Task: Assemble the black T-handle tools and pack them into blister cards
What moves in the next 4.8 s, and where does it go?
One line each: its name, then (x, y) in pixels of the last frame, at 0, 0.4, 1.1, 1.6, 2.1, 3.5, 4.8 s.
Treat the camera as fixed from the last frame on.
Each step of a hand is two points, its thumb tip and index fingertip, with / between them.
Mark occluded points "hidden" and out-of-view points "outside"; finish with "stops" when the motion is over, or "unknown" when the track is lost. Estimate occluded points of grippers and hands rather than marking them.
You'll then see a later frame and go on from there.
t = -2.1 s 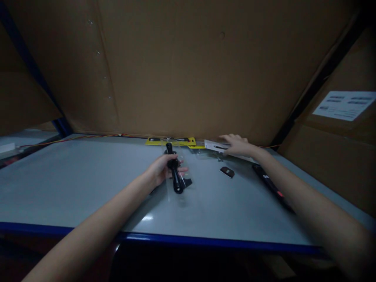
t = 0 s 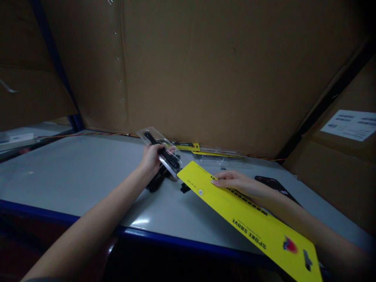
black spokeshave in clear blister: (161, 153) (162, 153) (169, 140) (169, 134) (169, 129) (168, 140) (123, 151)
yellow backing card: (241, 215) (238, 217) (190, 185) (178, 167) (178, 170) (177, 175) (116, 157)
left hand: (165, 147)/(161, 140) (168, 149)/(164, 141) (182, 157)/(181, 151) (181, 152)/(178, 150) (173, 146)/(169, 143) (166, 140)/(164, 139) (147, 148)/(158, 140)
right hand: (212, 185)/(207, 191) (210, 186)/(206, 193) (186, 161)/(189, 171) (181, 174)/(181, 183) (179, 182)/(175, 177) (178, 176)/(175, 182) (222, 159)/(223, 163)

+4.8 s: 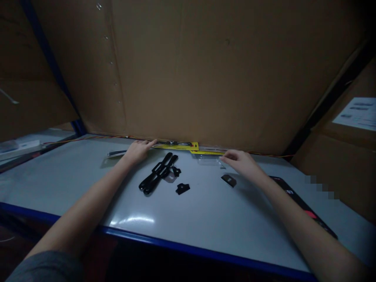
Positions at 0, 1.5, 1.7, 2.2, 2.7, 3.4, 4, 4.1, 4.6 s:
black spokeshave in clear blister: (122, 154) hidden hidden (137, 154) stops
yellow backing card: (115, 161) (135, 158) stops
black spokeshave body: (157, 171) (149, 160) (160, 148) (172, 161) (177, 166) (186, 177) stops
flat metal blade: (229, 180) (229, 180) (229, 180) (228, 179) (224, 177) (192, 174) (191, 174) (192, 170) (188, 172)
left hand: (146, 150)/(157, 141) (156, 158)/(152, 157) (164, 141)/(162, 143) (178, 156)/(182, 157) (182, 160)/(185, 160) (191, 168)/(200, 171) (193, 168)/(203, 172) (193, 169)/(203, 173) (200, 182)/(202, 171)
right hand: (222, 158)/(223, 162) (225, 153)/(226, 158) (226, 156)/(227, 161) (227, 176)/(230, 172) (225, 186)/(224, 174) (194, 168)/(198, 166) (194, 168)/(198, 163) (197, 165)/(198, 163) (194, 168)/(196, 164)

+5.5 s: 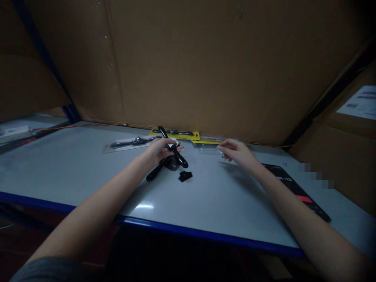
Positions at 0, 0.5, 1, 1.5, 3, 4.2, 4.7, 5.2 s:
black spokeshave body: (172, 146) (173, 148) (179, 154) (189, 175) (186, 157) (192, 172) stops
small black cap plate: (186, 176) (184, 176) (200, 172) (190, 170) (187, 154) (194, 167) stops
left hand: (177, 144)/(177, 141) (179, 145)/(181, 143) (183, 147)/(185, 149) (199, 155)/(206, 171) (188, 159)/(192, 152) (196, 174)/(200, 168) stops
right hand: (217, 148)/(219, 149) (185, 177)/(187, 171) (200, 174)/(201, 171) (201, 169)/(196, 168) (221, 156)/(222, 156) (199, 166)/(190, 167) stops

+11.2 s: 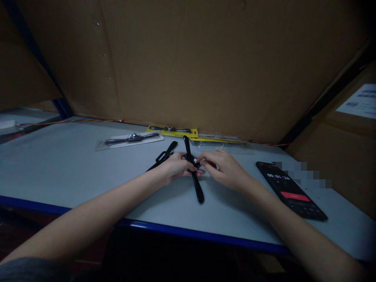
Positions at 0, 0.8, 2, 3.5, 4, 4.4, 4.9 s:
black spokeshave body: (192, 167) (192, 167) (192, 166) (192, 167) (193, 168) (192, 168) (182, 154)
small black cap plate: (193, 162) (194, 162) (193, 162) (194, 163) (195, 163) (194, 163) (184, 152)
left hand: (197, 172)/(198, 161) (196, 171)/(198, 160) (195, 170)/(197, 159) (196, 171)/(198, 160) (197, 173)/(199, 161) (199, 169)/(201, 162) (188, 150)/(188, 148)
right hand: (204, 163)/(198, 165) (204, 164)/(193, 163) (203, 165)/(193, 166) (204, 165)/(192, 160) (202, 167)/(196, 163) (202, 163)/(197, 156) (226, 133)/(224, 131)

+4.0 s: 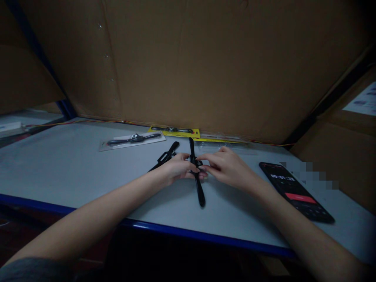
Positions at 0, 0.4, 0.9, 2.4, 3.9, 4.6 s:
black spokeshave body: (195, 168) (194, 169) (183, 154) (194, 164) (198, 160) (172, 144)
small black cap plate: (197, 164) (196, 163) (186, 152) (197, 161) (202, 156) hidden
clear plastic blister shell: (217, 146) (217, 146) (217, 146) (196, 170) (199, 172) (173, 150)
left hand: (199, 173)/(201, 161) (201, 170)/(203, 162) (190, 150)/(189, 149) (192, 138)/(205, 156) (198, 147)/(197, 136) (179, 139)/(181, 136)
right hand: (204, 167)/(198, 163) (204, 164)/(199, 157) (228, 133)/(226, 131) (206, 165)/(195, 141) (213, 149)/(208, 147) (214, 146)/(211, 140)

